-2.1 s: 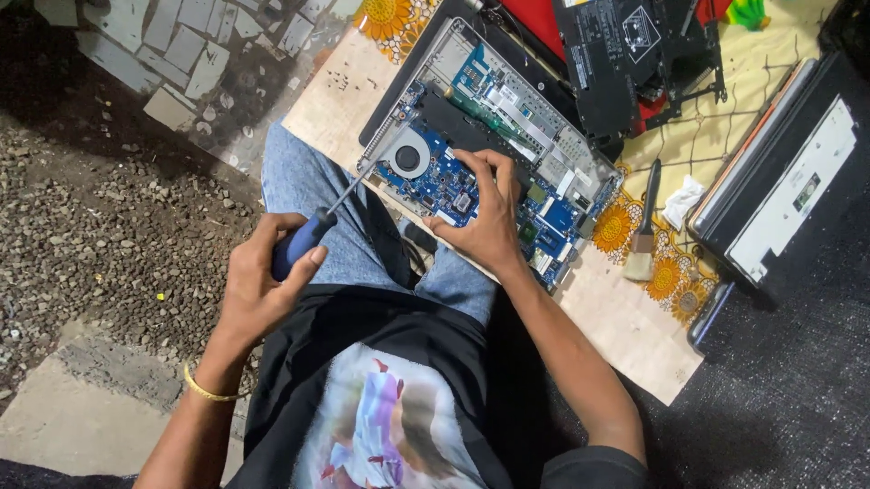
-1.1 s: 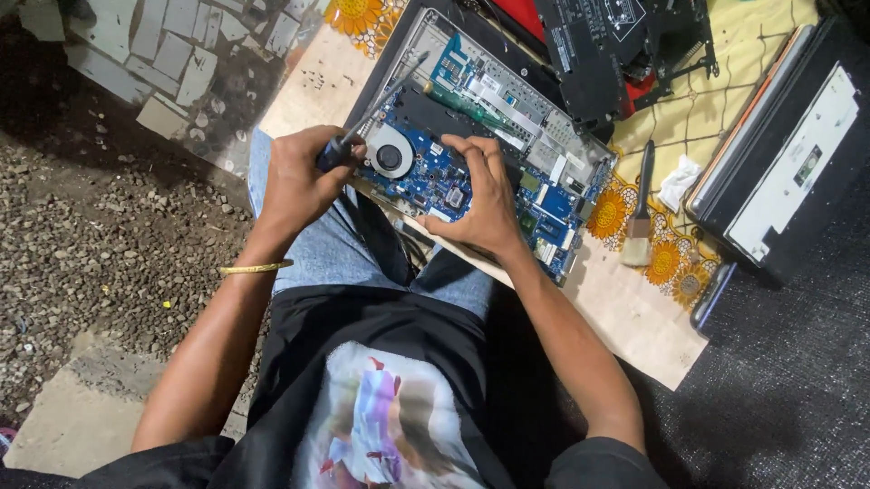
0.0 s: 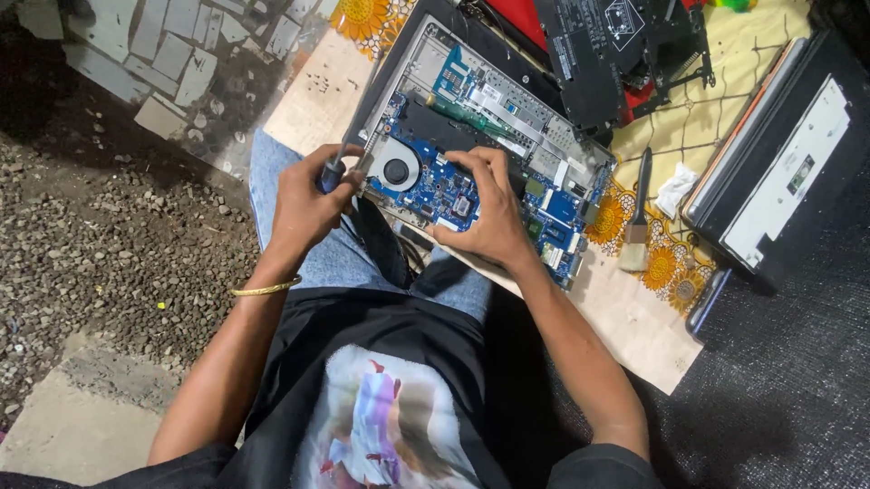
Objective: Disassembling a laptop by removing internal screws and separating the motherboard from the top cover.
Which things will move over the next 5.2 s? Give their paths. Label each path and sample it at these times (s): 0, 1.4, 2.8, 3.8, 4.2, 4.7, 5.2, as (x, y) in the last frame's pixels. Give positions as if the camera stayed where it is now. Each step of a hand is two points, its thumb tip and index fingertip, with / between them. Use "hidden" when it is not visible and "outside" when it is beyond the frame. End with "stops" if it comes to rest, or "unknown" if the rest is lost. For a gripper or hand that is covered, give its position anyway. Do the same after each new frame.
blue motherboard: (487, 201) (496, 204) (773, 250) (733, 252) (635, 248) (556, 238) (560, 237)
right hand: (427, 232)/(447, 157) (430, 230)/(449, 160) (759, 316)/(782, 185) (826, 280)/(799, 176) (713, 242)/(700, 197) (623, 255)/(620, 248) (606, 234)/(627, 234)

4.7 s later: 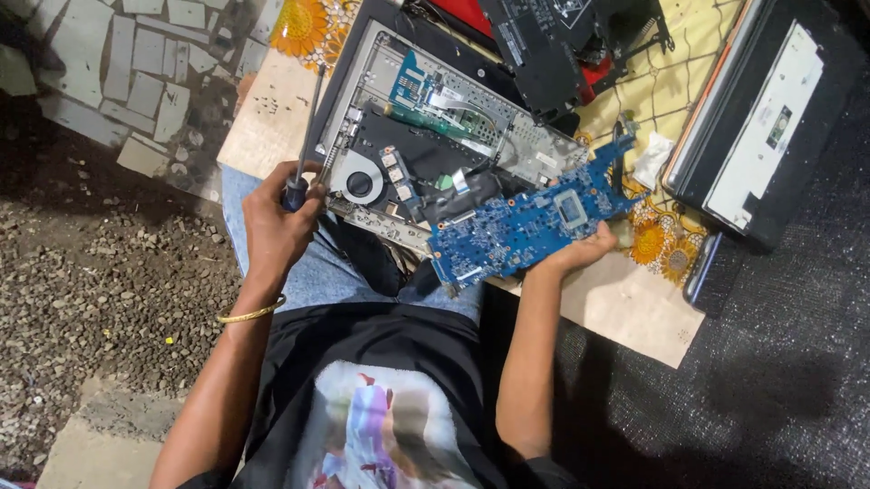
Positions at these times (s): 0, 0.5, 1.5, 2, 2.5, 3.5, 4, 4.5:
blue-handled screwdriver: (299, 173) (300, 174) (445, 67) (444, 65) (437, 62) (334, 92) (328, 104) (347, 111)
white ribbon cable: (489, 125) (489, 125) (489, 125) (489, 125) (489, 125) (489, 125) (480, 97) (486, 108)
left hand: (323, 190)/(321, 168) (321, 191)/(320, 170) (421, 81)/(416, 75) (414, 92)/(417, 91) (416, 95)/(416, 78) (340, 115)/(343, 112) (337, 124)/(331, 118) (361, 127)/(334, 128)
right hand: (608, 232)/(606, 225) (586, 213)/(608, 210) (567, 218)/(592, 223) (566, 221)/(595, 223) (564, 221)/(594, 223) (576, 235)/(589, 222) (455, 93)/(469, 91) (468, 113)/(477, 123)

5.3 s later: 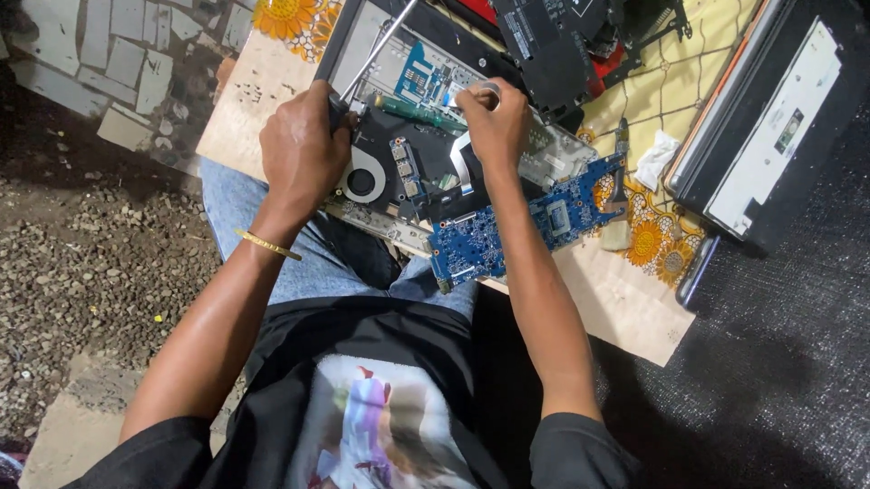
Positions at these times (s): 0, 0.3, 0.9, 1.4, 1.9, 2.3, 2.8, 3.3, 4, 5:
blue-handled screwdriver: (343, 101) (344, 99) (341, 97) (341, 95) (329, 97) (331, 98) (337, 98) (340, 97) (310, 123) (355, 188)
blue motherboard: (527, 228) (527, 228) (527, 228) (533, 231) (567, 268) (763, 336) (849, 183) (803, 165) (816, 181) (816, 181)
white ribbon cable: (483, 98) (506, 98) (506, 129) (506, 129) (530, 157) hidden hidden hidden hidden hidden
left hand: (347, 119)/(325, 115) (349, 118)/(326, 115) (348, 114)/(325, 114) (345, 117)/(330, 111) (342, 115)/(322, 101) (345, 113)/(321, 109) (347, 113)/(326, 109) (347, 115)/(327, 114) (312, 142)/(301, 109) (375, 176)/(365, 163)
right hand: (464, 101)/(470, 107) (482, 87)/(494, 79) (622, 232)/(618, 225) (568, 230)/(596, 235) (604, 273)/(602, 274) (799, 380)/(797, 362) (826, 222)/(826, 209) (773, 213)/(751, 192) (494, 181)/(490, 173) (378, 206)/(394, 175)

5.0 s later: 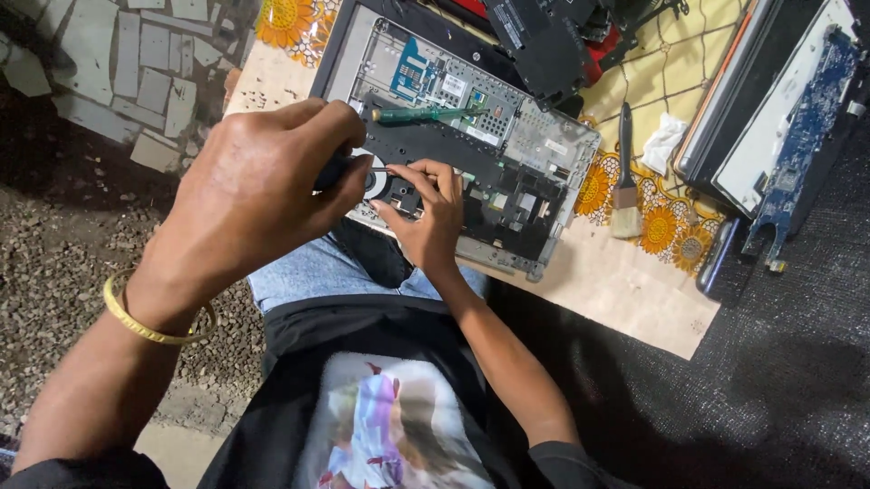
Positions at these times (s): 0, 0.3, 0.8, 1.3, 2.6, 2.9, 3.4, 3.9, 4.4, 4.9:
blue-handled screwdriver: (337, 171) (337, 168) hidden hidden (427, 172) (416, 162) (406, 154) (405, 150) (408, 141) (387, 118)
left hand: (356, 159)/(345, 146) (353, 157)/(343, 149) (383, 164)/(369, 190) (440, 145)/(449, 118) (442, 191)/(426, 136) (433, 196)/(429, 129) (428, 174)/(461, 124) (444, 188)/(390, 103) (428, 152)/(383, 120) (419, 133)/(350, 104)
right hand: (376, 200)/(389, 169) (375, 200)/(390, 169) (389, 196)/(397, 169) (431, 178)/(437, 165) (391, 180)/(481, 58) (390, 184)/(459, 58) (425, 168)/(453, 77) (404, 166)/(472, 64) (430, 158)/(440, 103) (397, 183)/(397, 139)

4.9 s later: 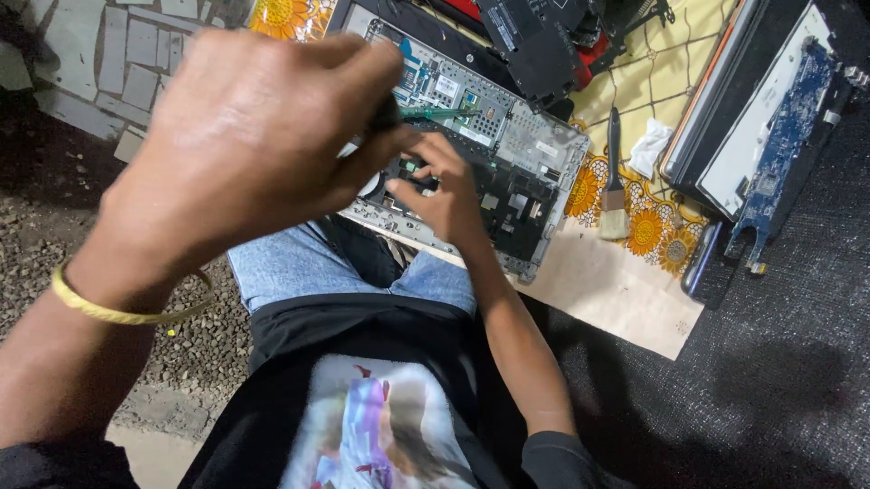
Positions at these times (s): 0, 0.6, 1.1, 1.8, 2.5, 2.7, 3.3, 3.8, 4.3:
blue-handled screwdriver: (385, 114) (257, 79) (175, 117) (107, 149) (136, 164) (130, 162) (98, 176) (142, 168) (183, 153)
small cooling fan: (371, 182) (361, 168) (504, 151) (701, 97) (757, 154) (749, 153) stops
small green screwdriver: (432, 113) (432, 113) (432, 113) (432, 113) (432, 113) (432, 113) (436, 96) (581, 31) (612, 65)
left hand: (416, 130)/(349, 99) (256, 53)/(194, 18) unknown
right hand: (391, 183)/(392, 139) (350, 193)/(376, 145) (490, 165)/(521, 133) (682, 100)/(711, 96) (745, 146)/(764, 154) (584, 148)/(584, 157) (438, 99)/(440, 84) (576, 32)/(584, 25) (484, 272)/(462, 276)

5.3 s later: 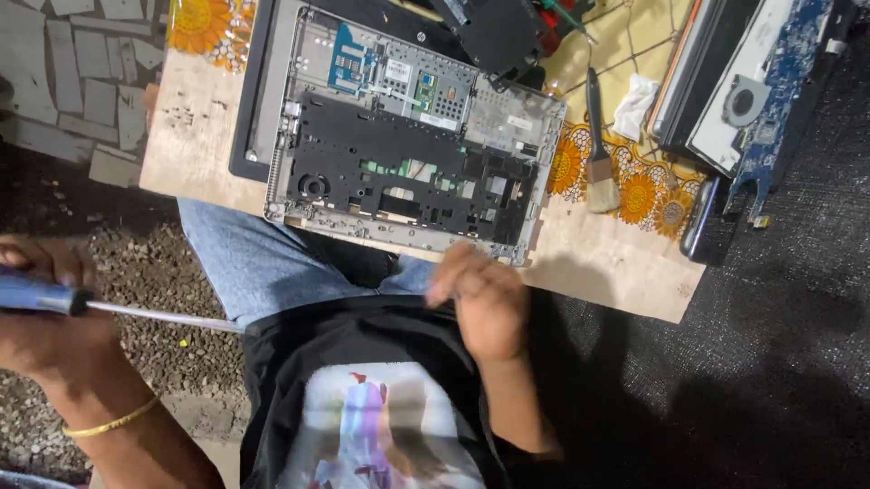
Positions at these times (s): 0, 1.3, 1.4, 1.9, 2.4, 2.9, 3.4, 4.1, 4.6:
blue-handled screwdriver: (75, 302) (225, 245) (226, 243) (225, 244) (222, 239) (218, 240) stops
silver laptop top cover: (415, 139) (418, 153) (418, 153) (417, 160) (419, 168) (419, 175) (422, 190) stops
left hand: outside/(24, 269) (254, 211)/(241, 205) (256, 210)/(241, 205) (253, 208)/(240, 205) (250, 203)/(238, 200) (249, 201)/(236, 201) stops
right hand: (484, 288)/(444, 303) (531, 228)/(525, 216) (528, 232)/(525, 223) (527, 241)/(531, 220) (559, 243)/(531, 220) (570, 242)/(536, 220) (572, 265)/(529, 261) (562, 281)/(524, 277) (554, 283)/(526, 277)

